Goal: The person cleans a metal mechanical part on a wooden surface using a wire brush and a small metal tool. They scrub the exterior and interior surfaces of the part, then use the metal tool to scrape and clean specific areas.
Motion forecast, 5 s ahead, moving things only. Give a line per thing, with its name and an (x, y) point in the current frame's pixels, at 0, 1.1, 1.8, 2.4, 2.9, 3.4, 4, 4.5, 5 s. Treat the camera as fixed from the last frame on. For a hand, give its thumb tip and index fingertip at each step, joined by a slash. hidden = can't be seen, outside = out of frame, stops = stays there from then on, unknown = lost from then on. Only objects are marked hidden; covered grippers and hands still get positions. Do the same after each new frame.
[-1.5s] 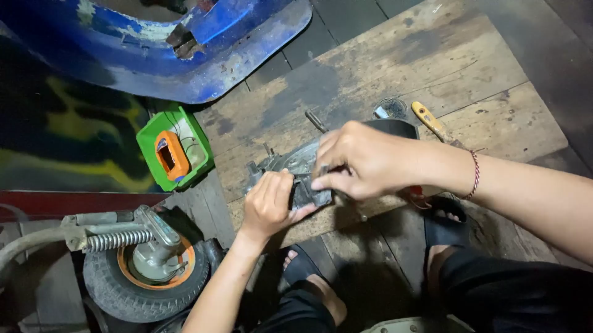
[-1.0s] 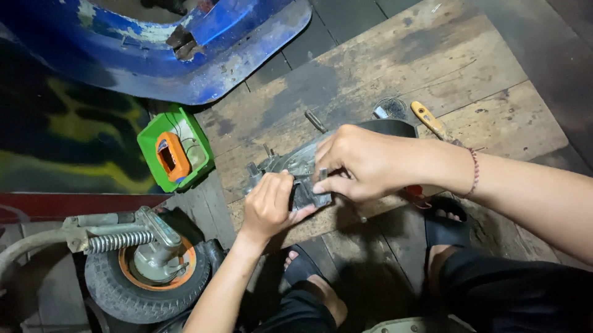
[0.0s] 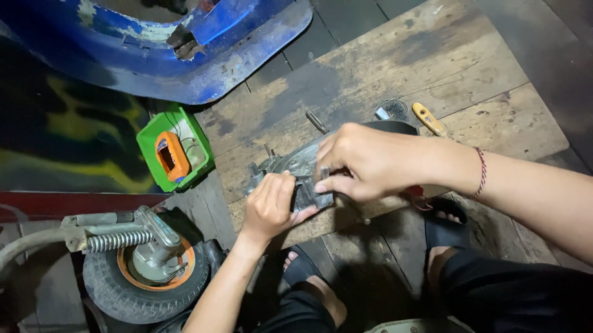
gray metal engine casing: (310, 166) (308, 167) (308, 167) (310, 166) (308, 168) (308, 166) (326, 165) (330, 166) (334, 162)
small metal scraping tool: (323, 174) (320, 172) (324, 173) (327, 169) (322, 173) (322, 167) (371, 102) (382, 109) (387, 143)
right hand: (319, 187)/(334, 192) (313, 182)/(324, 188) (316, 183)/(322, 190) (321, 184)/(318, 184) (317, 185)/(335, 187) (311, 175)/(327, 186) (360, 103)/(357, 108) (378, 116)/(378, 124) (377, 156)/(386, 161)

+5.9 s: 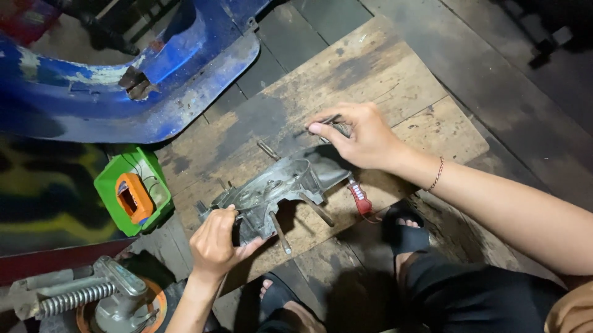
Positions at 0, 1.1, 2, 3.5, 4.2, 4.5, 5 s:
gray metal engine casing: (276, 190) (239, 225) (247, 204) (271, 208) (280, 198) stops
small metal scraping tool: (318, 125) (280, 190) (293, 154) (330, 221) (329, 212) (336, 211) (329, 192)
left hand: (264, 237)/(235, 213) (242, 286)/(197, 246) (262, 231)/(260, 217) (293, 227)/(292, 221) stops
right hand: (312, 128)/(307, 125) (284, 179)/(265, 191) (297, 142)/(283, 152) (328, 221)/(324, 220) (335, 210)/(323, 210) (336, 213)/(325, 214) (332, 189)/(313, 190)

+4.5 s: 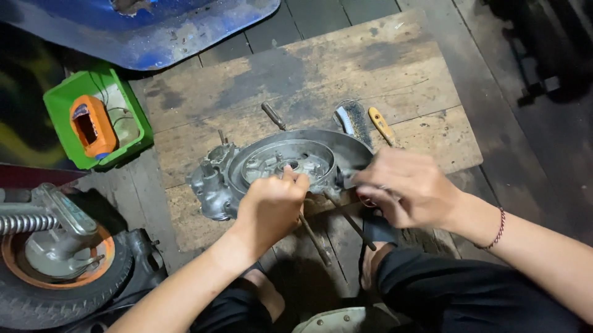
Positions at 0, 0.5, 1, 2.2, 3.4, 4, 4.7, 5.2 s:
gray metal engine casing: (284, 166) (283, 166) (285, 167) (284, 166) (278, 163) (292, 145) (295, 139) (298, 139)
small metal scraping tool: (366, 185) (363, 165) (370, 180) hidden (326, 171) (335, 122) (314, 84) (322, 98)
left hand: (291, 201)/(294, 188) (290, 199)/(292, 189) (290, 198)/(291, 186) (289, 200)/(290, 188) (292, 189)/(294, 183) (295, 170)/(292, 165) (286, 148)/(280, 146) (289, 154)/(281, 152)
right hand: (368, 187)/(352, 186) (367, 162)/(346, 160) (362, 182)/(352, 183) (356, 185)/(349, 182) (339, 166)/(341, 170) (335, 126)/(342, 130) (312, 88)/(326, 98) (324, 100)/(333, 110)

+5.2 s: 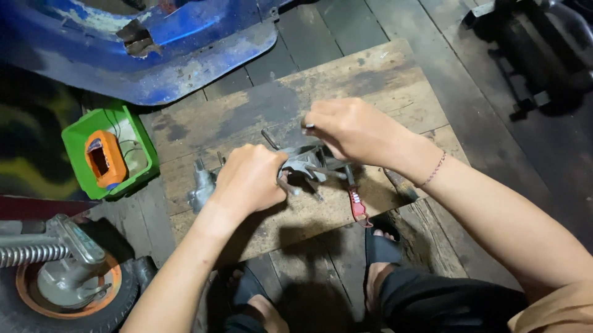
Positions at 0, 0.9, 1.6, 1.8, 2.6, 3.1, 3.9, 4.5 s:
small metal scraping tool: (309, 129) (309, 132) (313, 135) (309, 138) (309, 147) (329, 130) (324, 133) (327, 128)
right hand: (310, 130)/(319, 138) (311, 135)/(323, 140) (312, 141)/(327, 150) (314, 137)/(317, 145) (310, 149)/(322, 154) (322, 137)/(328, 155) (320, 137)/(326, 150) (318, 137)/(319, 149)

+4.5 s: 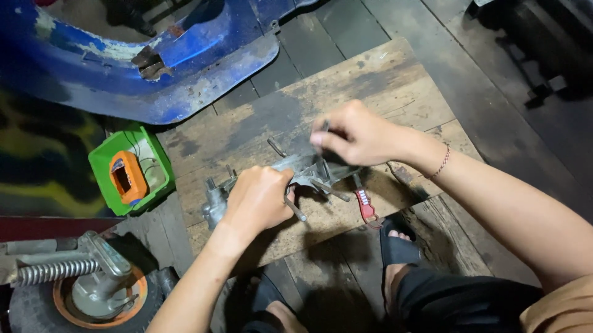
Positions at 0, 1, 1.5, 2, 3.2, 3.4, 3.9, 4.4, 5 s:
gray metal engine casing: (296, 173) (297, 173) (297, 175) (297, 175) (291, 174) (291, 175) (288, 175) (287, 177) (282, 179)
small metal scraping tool: (323, 134) (319, 143) (319, 131) (321, 134) (321, 140) (319, 144) (329, 135) (319, 125) (302, 152)
left hand: (291, 193)/(284, 191) (292, 193)/(284, 190) (292, 194)/(285, 192) (291, 194)/(284, 191) (291, 199)/(273, 194) (292, 198)/(274, 193) (293, 193)/(271, 189) stops
right hand: (316, 143)/(318, 154) (311, 144)/(315, 150) (310, 130)/(314, 140) (315, 136)/(315, 150) (310, 145)/(312, 157) (309, 151)/(312, 164) (318, 142)/(317, 156) (311, 117)/(305, 131) (295, 159)/(301, 169)

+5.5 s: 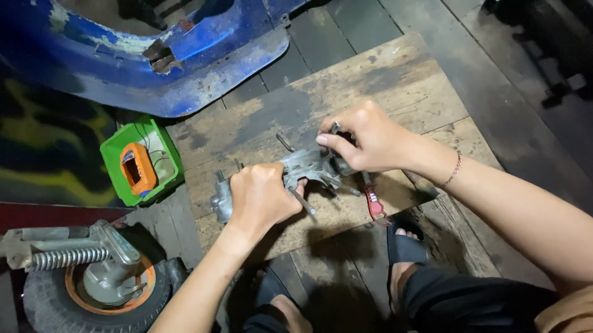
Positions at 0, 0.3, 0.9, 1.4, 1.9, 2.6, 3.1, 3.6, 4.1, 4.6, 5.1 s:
small metal scraping tool: (332, 135) (330, 139) (333, 137) (328, 140) (332, 131) (334, 128) (337, 122) (335, 129) (319, 132) (321, 137) (311, 145)
right hand: (323, 140)/(323, 147) (321, 144)/(318, 149) (320, 142)/(321, 147) (317, 134)/(319, 140) (320, 140)/(324, 153) (323, 135)/(327, 148) (322, 123)/(324, 140) (327, 138)/(330, 152) (309, 139)/(310, 155) (311, 145)/(320, 155) (303, 151)/(309, 159)

